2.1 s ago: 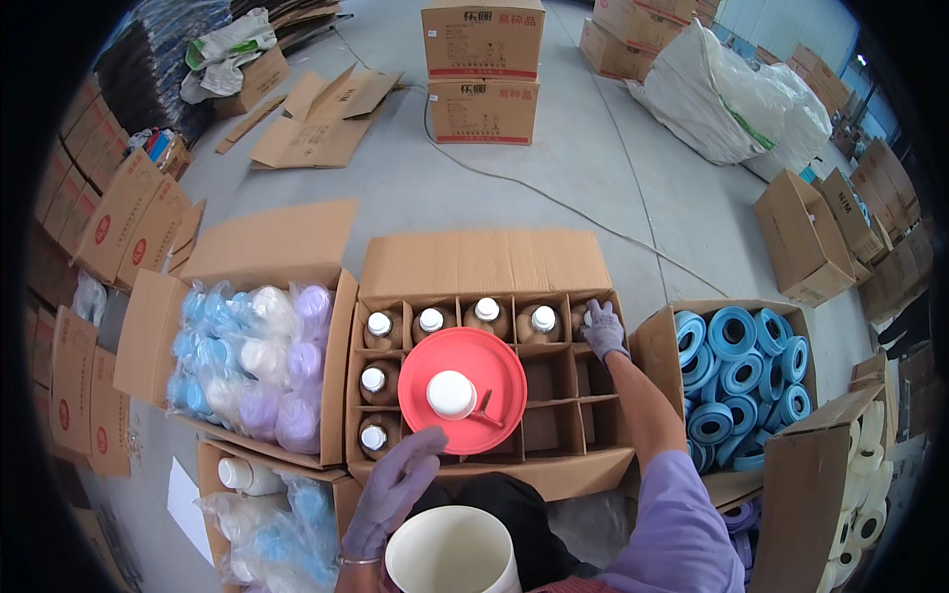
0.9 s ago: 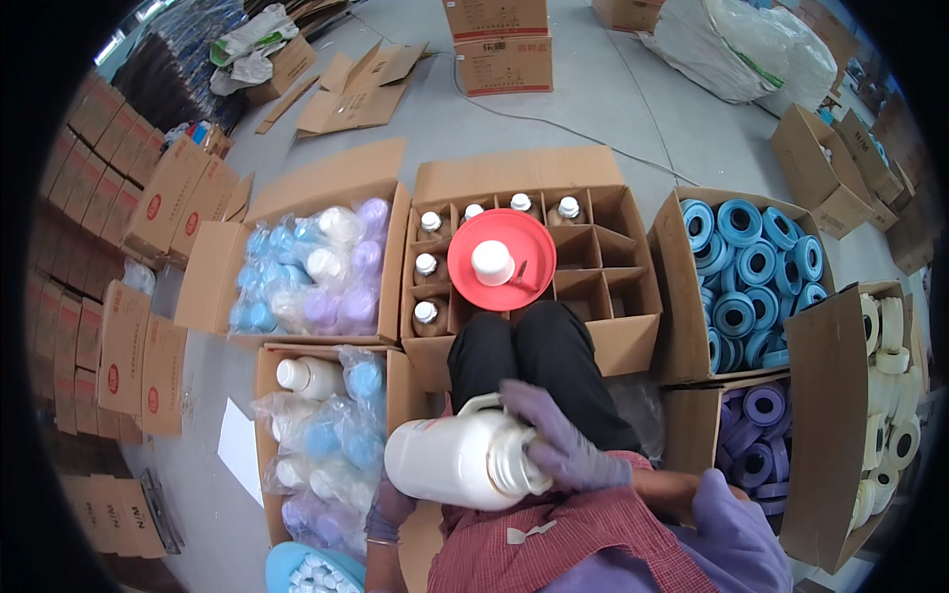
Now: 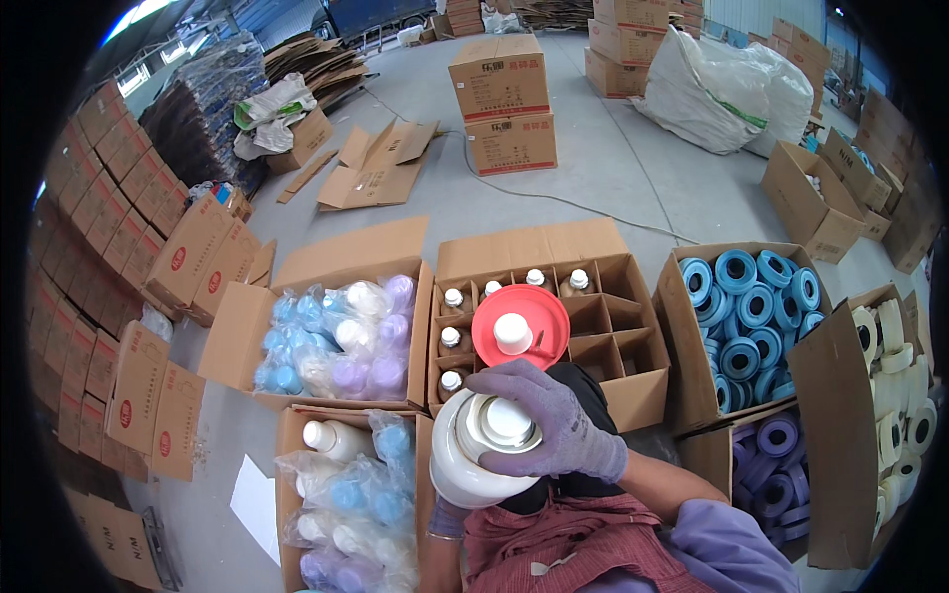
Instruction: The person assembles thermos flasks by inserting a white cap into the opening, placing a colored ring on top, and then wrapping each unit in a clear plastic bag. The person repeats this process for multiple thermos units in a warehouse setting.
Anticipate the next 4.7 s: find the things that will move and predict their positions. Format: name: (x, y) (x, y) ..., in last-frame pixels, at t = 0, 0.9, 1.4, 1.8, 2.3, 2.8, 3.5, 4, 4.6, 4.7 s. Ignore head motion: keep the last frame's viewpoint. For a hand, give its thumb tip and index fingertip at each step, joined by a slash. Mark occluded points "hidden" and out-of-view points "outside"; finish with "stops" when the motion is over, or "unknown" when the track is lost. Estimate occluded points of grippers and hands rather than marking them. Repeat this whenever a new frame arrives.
white thermos shell with handle: (477, 452) (559, 453) (550, 468) (550, 468) (548, 478) (546, 478) (594, 482) (586, 431) (572, 446) (578, 462)
silver glass liner with white stopper: (506, 421) (533, 434) (545, 439) (545, 439) hidden hidden hidden hidden hidden hidden
cream base ring: hidden (864, 342) (840, 272) (540, 374) (538, 434) (544, 437) (655, 451) (654, 415) (609, 391) (588, 415)
left hand: (506, 457)/(482, 415) (521, 440)/(557, 411) (580, 357)/(582, 326) (536, 426)/(540, 371) (567, 477)/(546, 428) (521, 418)/(521, 387) (550, 468)/(553, 456) (556, 456)/(574, 427) (516, 451)/(516, 440) (516, 466)/(515, 443)
right hand: (483, 451)/(478, 379) (875, 322)/(880, 312) (831, 297)/(856, 273) (551, 378)/(541, 380) (536, 394)/(511, 401) (564, 499)/(538, 466) (651, 400)/(624, 399) (645, 366)/(619, 377) (614, 372)/(592, 360) (598, 393)/(577, 384)

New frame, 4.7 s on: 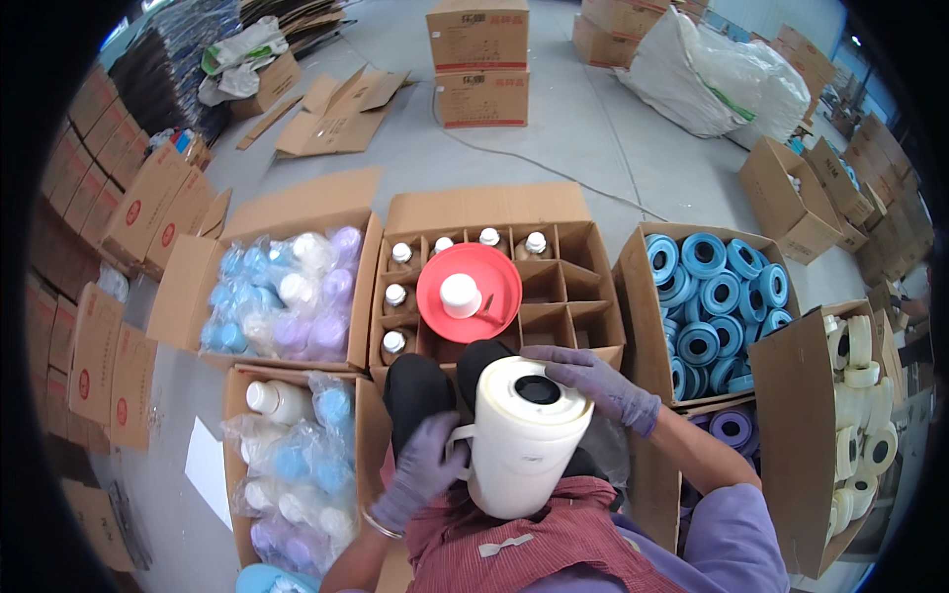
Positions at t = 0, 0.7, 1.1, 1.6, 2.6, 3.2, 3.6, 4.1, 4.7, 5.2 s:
white thermos shell with handle: (522, 440) (466, 459) (465, 472) (451, 468) (485, 458) (356, 372) (375, 355) (462, 444) (492, 455) (449, 412)
cream base ring: (535, 393) (448, 422) (433, 462) (446, 464) (497, 403) (283, 359) (290, 328) (455, 397) (517, 420) (539, 398)
white cup lid: (460, 295) (460, 295) (460, 295) (460, 295) (460, 295) (457, 283) (489, 398) hidden hidden (339, 415)
red two-pronged wrench: (488, 307) (488, 307) (488, 307) (488, 307) (488, 307) (488, 307) (488, 307) (486, 304) (510, 403) (511, 267)
left hand: (457, 441)/(456, 417) (439, 435)/(449, 413) (420, 470)/(423, 445) (416, 396)/(426, 414) (475, 473)/(464, 442) (336, 413)/(335, 421) (314, 403)/(326, 395) (400, 465)/(406, 438) (444, 427)/(463, 428) (451, 443)/(466, 392)
right hand: (547, 371)/(526, 357) (461, 401)/(459, 368) (420, 420)/(402, 424) (478, 476)/(458, 427) (477, 429)/(456, 395) (475, 316)/(460, 269) (471, 358)/(438, 384) (496, 311)/(495, 298) (516, 422)/(521, 397) (504, 277)/(506, 285)

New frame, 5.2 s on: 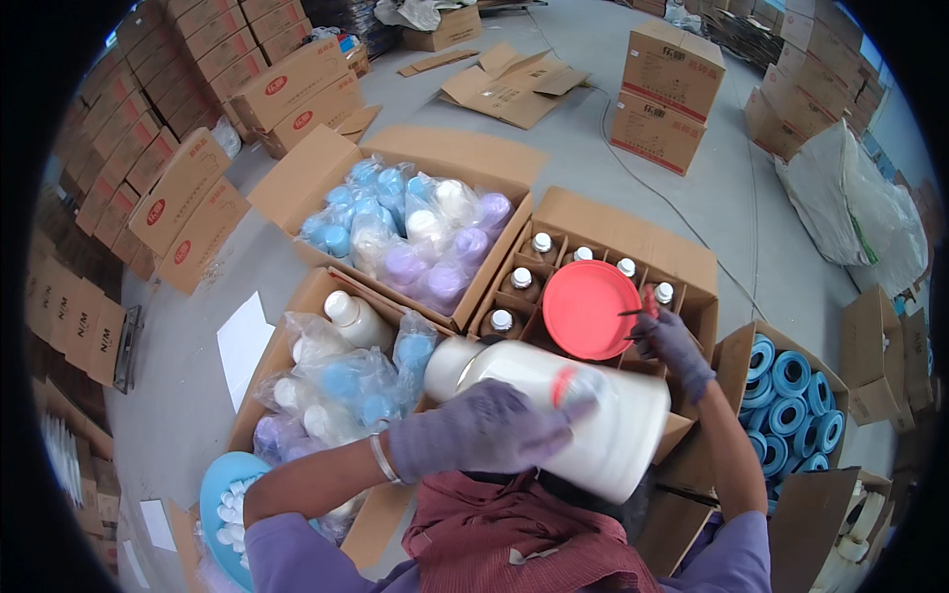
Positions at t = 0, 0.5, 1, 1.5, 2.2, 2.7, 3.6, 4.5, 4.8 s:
white thermos shell with handle: (564, 415) (543, 452) (543, 452) (543, 452) (543, 452) (543, 452) (427, 368) (401, 238) (397, 214)
white cup lid: (452, 369) (561, 369) (561, 369) (561, 369) (561, 369) (561, 369) (332, 349) (385, 230) (397, 209)
red two-pronged wrench: (648, 307) (601, 325) stops
clear plastic bag: hidden hidden (607, 501) (657, 329) (531, 258) (538, 330) (407, 363) (397, 241) (396, 217)
left hand: (551, 444)/(589, 405) (435, 337)/(450, 324) (534, 302)/(542, 295) (629, 322)/(630, 304) (564, 313)/(561, 295) (463, 415)/(472, 415) (385, 402)/(406, 385) (418, 176)/(410, 174) (436, 191)/(416, 173)
right hand: (639, 313)/(636, 321) (663, 418)/(662, 405) (623, 507)/(625, 513) (690, 292)/(677, 283) (591, 301)/(597, 279) (609, 387)/(622, 367) (518, 368)/(507, 340) (481, 237)/(486, 219) (479, 240)/(483, 220)

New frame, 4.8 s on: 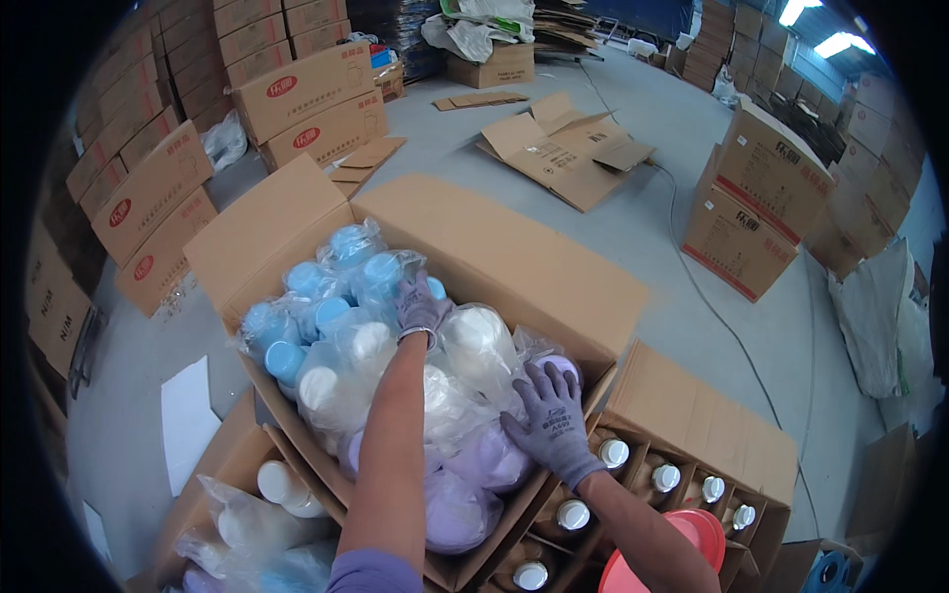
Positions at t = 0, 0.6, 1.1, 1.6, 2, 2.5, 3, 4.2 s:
blue cup lid: (430, 291) (581, 393) (664, 585) outside outside stops
blue thermos shell with handle: hidden (403, 302) (402, 259) outside outside outside outside outside
silver glass liner with white stopper: (740, 519) (740, 519) (740, 519) (740, 519) (740, 519) (740, 505) outside outside
left hand: (440, 299)/(413, 263) (424, 296)/(414, 295) (401, 264)/(380, 260) outside outside outside (678, 586)/(713, 553) outside
right hand: (499, 418)/(511, 383) (570, 440)/(571, 411) outside/(671, 567) unknown

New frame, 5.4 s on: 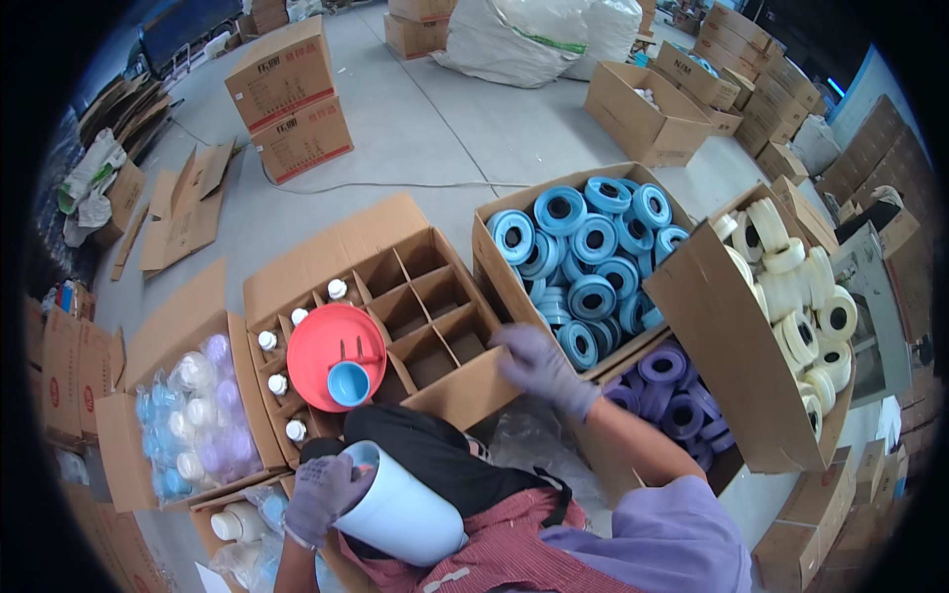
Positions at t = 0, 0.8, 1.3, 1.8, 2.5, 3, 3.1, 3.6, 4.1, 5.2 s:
blue thermos shell with handle: (397, 507) (387, 502) (379, 505) (365, 525) (366, 535) (380, 543) (382, 538) (461, 509) (410, 513) (392, 511)
blue base ring: hidden (530, 245) (548, 224) (280, 391) (349, 469) (363, 484) (379, 478) (514, 447) (477, 443) (445, 434)
left hand: (365, 472)/(342, 480) (360, 467)/(349, 472) (330, 446)/(322, 441) (266, 427)/(280, 379) (364, 520)/(344, 471) (345, 487)/(347, 465) (353, 459)/(349, 433) (415, 513)/(417, 499) (374, 495)/(376, 480) (342, 494)/(359, 481)
right hand: (501, 368)/(497, 352) (539, 249)/(530, 235) (550, 236)/(566, 229) (309, 387)/(271, 369) (350, 430)/(340, 435) (388, 480)/(361, 463) (423, 524)/(382, 502) (524, 427)/(496, 416) (458, 413)/(434, 390) (412, 420)/(391, 383)

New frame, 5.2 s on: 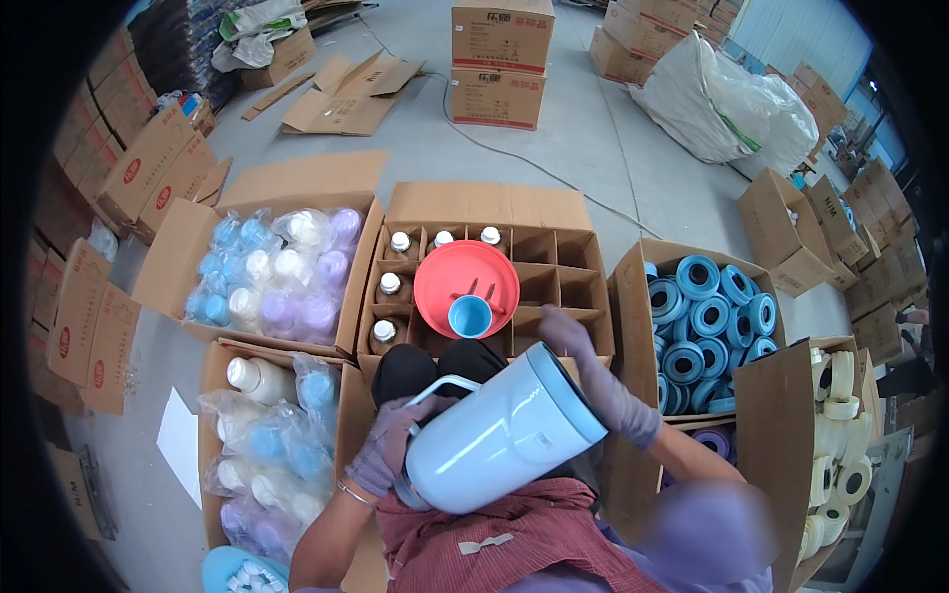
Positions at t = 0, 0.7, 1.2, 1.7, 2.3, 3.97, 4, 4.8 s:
red two-pronged wrench: (480, 295) (480, 295) (480, 295) (480, 295) (458, 291) (496, 283) (486, 285) (494, 289)
blue cup lid: (470, 316) (470, 316) (468, 314) (465, 330) (385, 440) (427, 329) (445, 343) (366, 397)
blue thermos shell with handle: (497, 434) (454, 403) (348, 283) (361, 299) (312, 348) (434, 435) (439, 443) (444, 453)
blue base ring: (566, 393) (512, 361) (296, 244) (300, 274) (283, 285) hidden hidden hidden
left hand: (436, 401)/(457, 398) (377, 401)/(383, 388) (371, 345)/(358, 321) (374, 358)/(386, 330) (303, 392)/(310, 368) (454, 404)/(453, 385) (459, 413)/(460, 393) (341, 333)/(356, 322)
right hand: (561, 364)/(548, 327) (506, 333)/(480, 306) (484, 308)/(491, 304) (472, 360)/(449, 355) (442, 298)/(447, 292) (500, 295)/(504, 285) (501, 295)/(505, 285) (533, 455)/(541, 454)

